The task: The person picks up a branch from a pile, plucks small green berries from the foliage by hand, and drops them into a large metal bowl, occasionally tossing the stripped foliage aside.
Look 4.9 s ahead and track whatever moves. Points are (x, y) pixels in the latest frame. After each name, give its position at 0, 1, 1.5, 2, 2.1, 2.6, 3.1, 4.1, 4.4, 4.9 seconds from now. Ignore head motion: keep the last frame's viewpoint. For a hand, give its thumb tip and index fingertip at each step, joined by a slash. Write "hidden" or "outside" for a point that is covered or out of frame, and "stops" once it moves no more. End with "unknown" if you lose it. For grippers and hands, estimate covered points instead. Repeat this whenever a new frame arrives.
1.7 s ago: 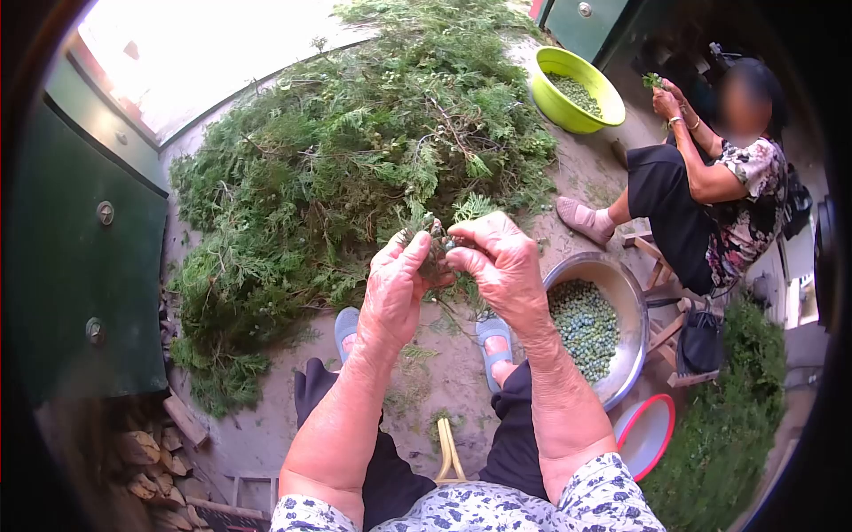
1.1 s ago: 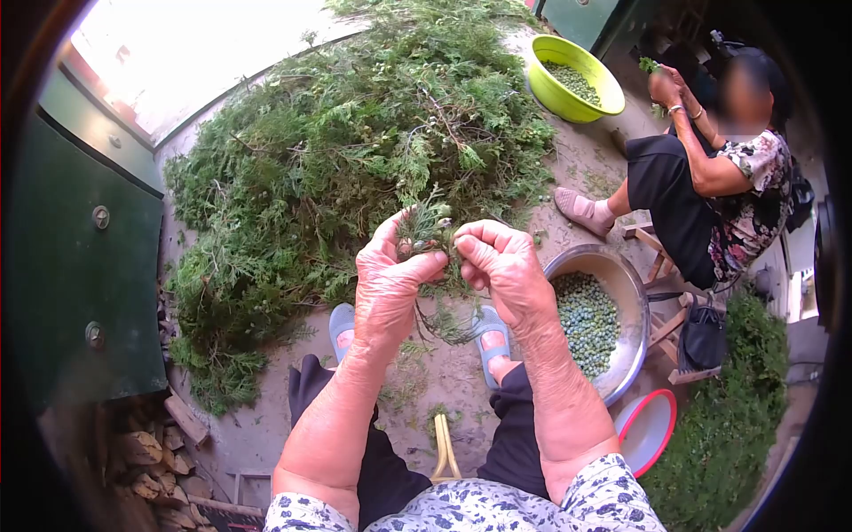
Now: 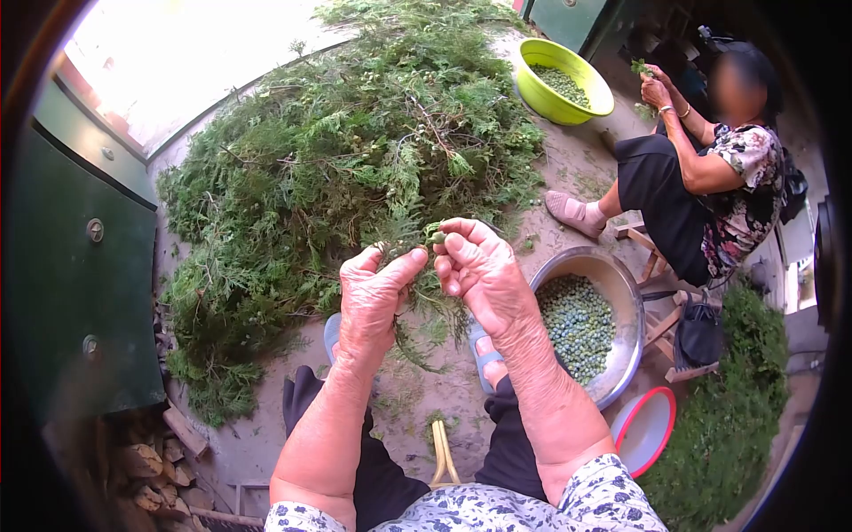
small cypress sprig: (419, 259) (426, 267) (424, 265) (428, 271) (428, 271) (434, 268) (370, 234) hidden hidden hidden
left hand: (422, 253)/(418, 248) (438, 266)/(433, 255) (415, 252)/(416, 248) (427, 262)/(425, 260) (427, 262)/(425, 260) (417, 247)/(418, 245) (350, 237)/(360, 229) (228, 262)/(242, 259) (223, 261)/(234, 256) unknown
right hand: (455, 234)/(446, 228) (447, 242)/(446, 245) (444, 244)/(444, 235) (430, 262)/(428, 243) (431, 262)/(429, 245) (482, 229)/(474, 234) (590, 286)/(593, 280) (393, 173)/(390, 167) (352, 181)/(357, 162) (351, 208)/(361, 202)

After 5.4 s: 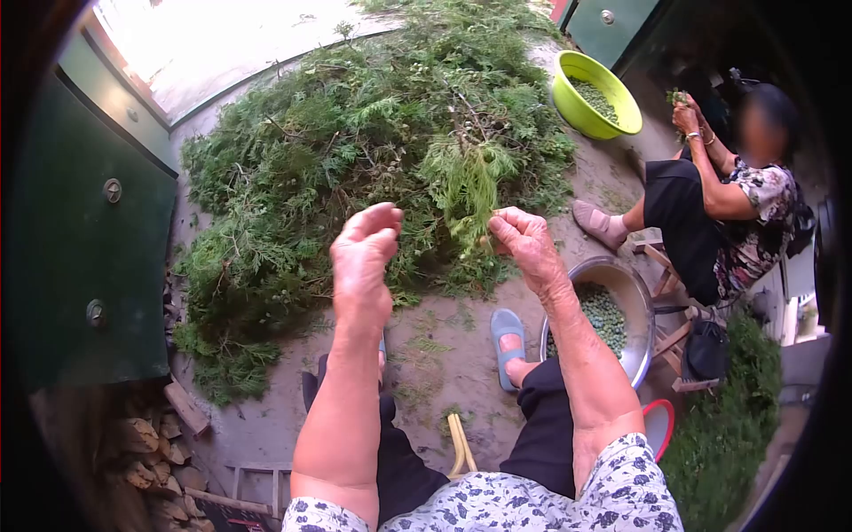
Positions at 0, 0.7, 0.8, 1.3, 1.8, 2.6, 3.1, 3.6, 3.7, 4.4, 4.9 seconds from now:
cypress branch with brown stem: (466, 189) (470, 225) (467, 222) (477, 223) (469, 219) (455, 214) (451, 216) (457, 209) (454, 209) (471, 219) (478, 231)
left hand: (394, 230)/(388, 206) (479, 236)/(479, 237) (475, 232)/(474, 235) (488, 249)/(487, 240) (481, 237)/(479, 230) (490, 242)/(472, 223) (471, 230)/(453, 214) (477, 233)/(457, 221) (474, 231)/(454, 220) (470, 228)/(455, 219) (505, 249)/(472, 223)
right hand: (489, 221)/(483, 224) (549, 225)/(550, 214) (542, 235)/(543, 223) (498, 256)/(496, 247) (532, 226)/(521, 224) (500, 251)/(501, 244) (543, 222)/(534, 212) (500, 251)/(498, 245) (508, 250)/(507, 246) (528, 230)/(514, 223) (518, 238)/(519, 230)

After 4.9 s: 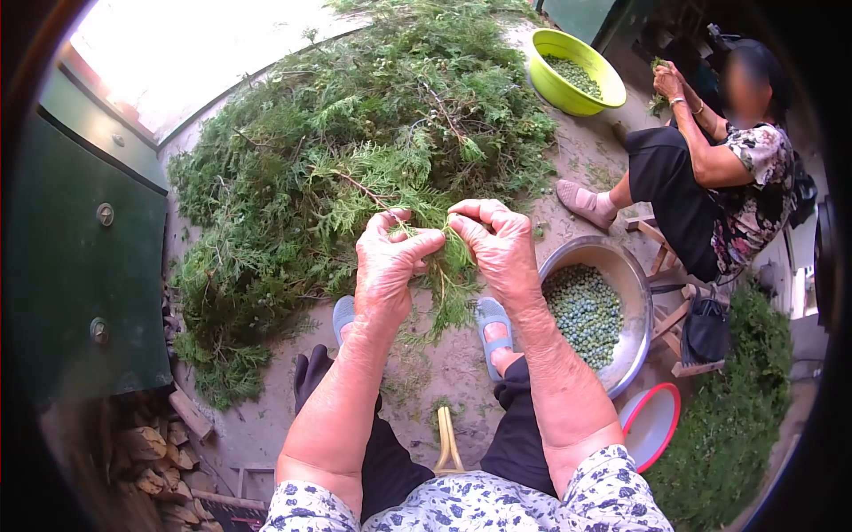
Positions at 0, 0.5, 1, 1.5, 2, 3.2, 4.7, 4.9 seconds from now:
cypress branch with brown stem: (406, 219) (408, 223) (422, 224) (426, 246) (464, 246) (443, 226) (437, 231) (430, 230)
left hand: (439, 235)/(411, 212) (422, 227)/(406, 210) (439, 235)/(420, 215) (437, 254)/(421, 236) (467, 262)/(447, 242) (433, 231)/(420, 212) (441, 225)/(432, 223) (438, 225)/(422, 222)
right hand: (454, 223)/(456, 214) (476, 206)/(470, 198) (457, 228)/(453, 229) (611, 295)/(613, 287) (495, 280)/(491, 268) (520, 241)/(517, 225) (518, 243)/(506, 227) (485, 258)/(484, 236)

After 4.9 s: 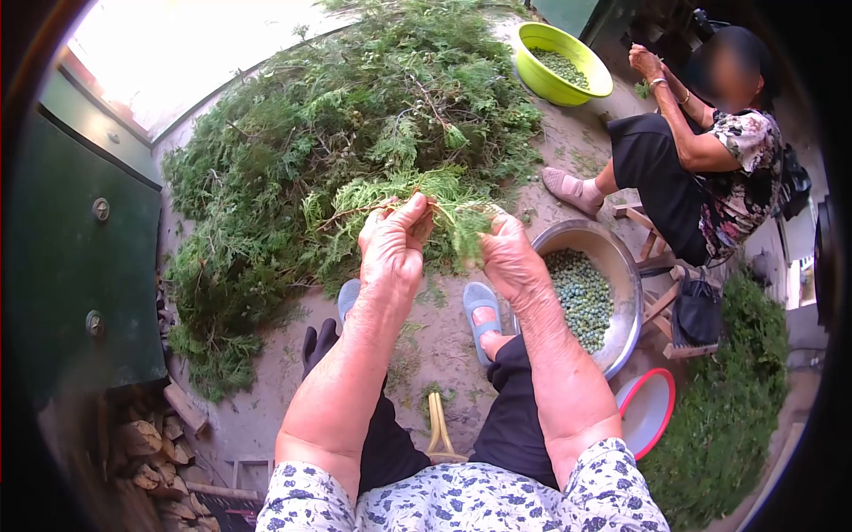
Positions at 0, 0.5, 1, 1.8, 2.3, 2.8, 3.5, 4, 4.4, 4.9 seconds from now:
cypress branch with brown stem: (410, 203) (406, 201) (434, 203) (424, 194) (444, 196) (435, 224) (355, 276) (336, 298) (433, 433) hidden
left hand: (417, 199)/(403, 198) (422, 202)/(400, 194) (448, 214)/(430, 184) (412, 253)/(403, 177) (445, 279)/(453, 220) (382, 275)/(409, 245) (317, 296)/(336, 286) (293, 318)/(303, 299) (284, 318)/(283, 302) (331, 318)/(333, 304)
right hand: (462, 227)/(461, 208) (446, 229)/(449, 214) (486, 256)/(478, 241) (573, 238)/(576, 227) (518, 219)/(509, 208) (485, 219)/(479, 208) (416, 294)/(408, 274) (391, 318)/(392, 309) (441, 403)/(448, 395) (362, 132)/(359, 126)

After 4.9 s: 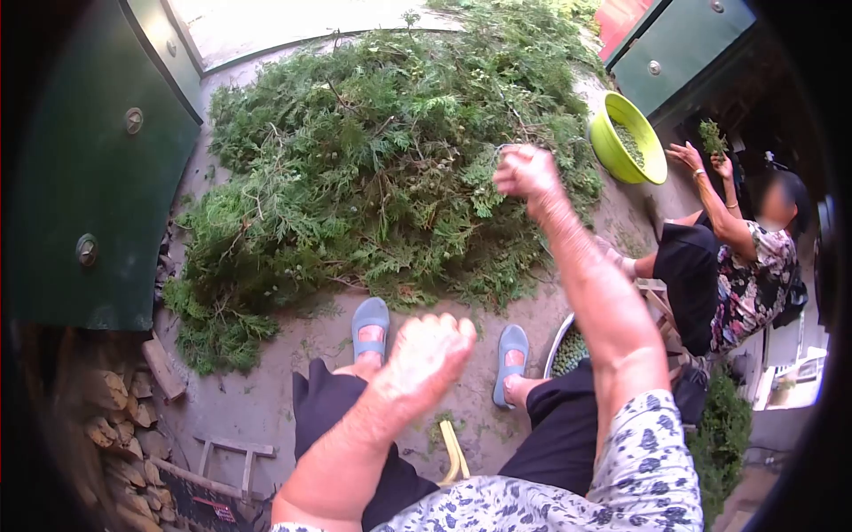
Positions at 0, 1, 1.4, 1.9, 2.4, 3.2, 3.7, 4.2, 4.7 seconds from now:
bushy cypress sprig with berries: hidden (494, 184) (575, 320) (548, 460) (531, 487) (529, 482) (524, 472) (527, 469) (534, 468)
left hand: (450, 349)/(459, 336) (459, 348)/(464, 338) (565, 410)/(552, 361) (553, 484)/(552, 462) (541, 496)/(537, 484) (535, 495)/(528, 479) (531, 487)/(526, 475) (534, 487)/(517, 464) (544, 483)/(536, 467)
right hand: (506, 161)/(499, 152) (530, 229)/(520, 229) (576, 407)/(558, 404) (525, 493)/(524, 484) (546, 494)/(560, 476) (560, 480)/(561, 464) (574, 461)/(564, 457) (569, 459)/(563, 451) (595, 440)/(595, 433)

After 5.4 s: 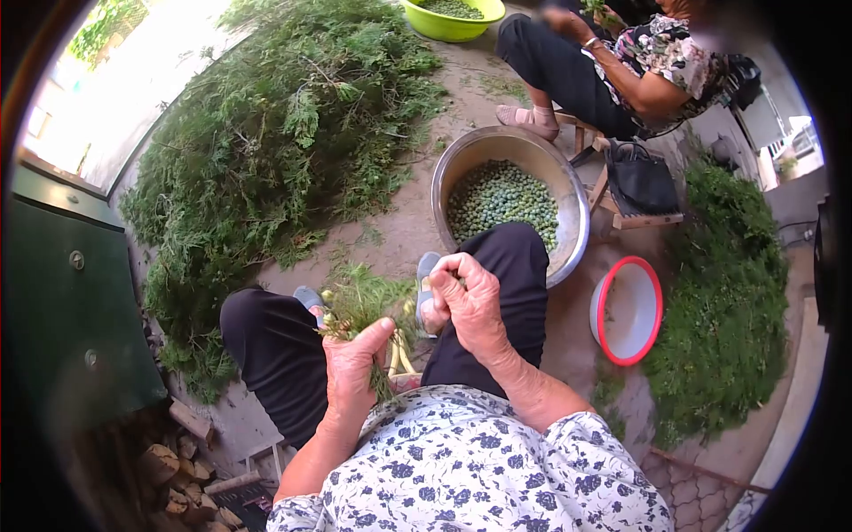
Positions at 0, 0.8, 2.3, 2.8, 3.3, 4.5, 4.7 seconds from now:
bushy cypress sprig with berries: (367, 306) (380, 317) (375, 325) (374, 326) (371, 328) (382, 350) (383, 352)
left hand: (390, 321)/(382, 318) (404, 332)/(392, 319) (413, 354)/(401, 323) (404, 343)/(396, 316) (403, 339)/(397, 327) (413, 333)/(404, 334) (411, 333)/(397, 342)
right hand: (439, 267)/(440, 273) (506, 230)/(501, 234) (398, 320)/(385, 308) (408, 317)/(396, 298) (404, 329)/(394, 317) (399, 310)/(396, 300) (407, 295)/(410, 291)

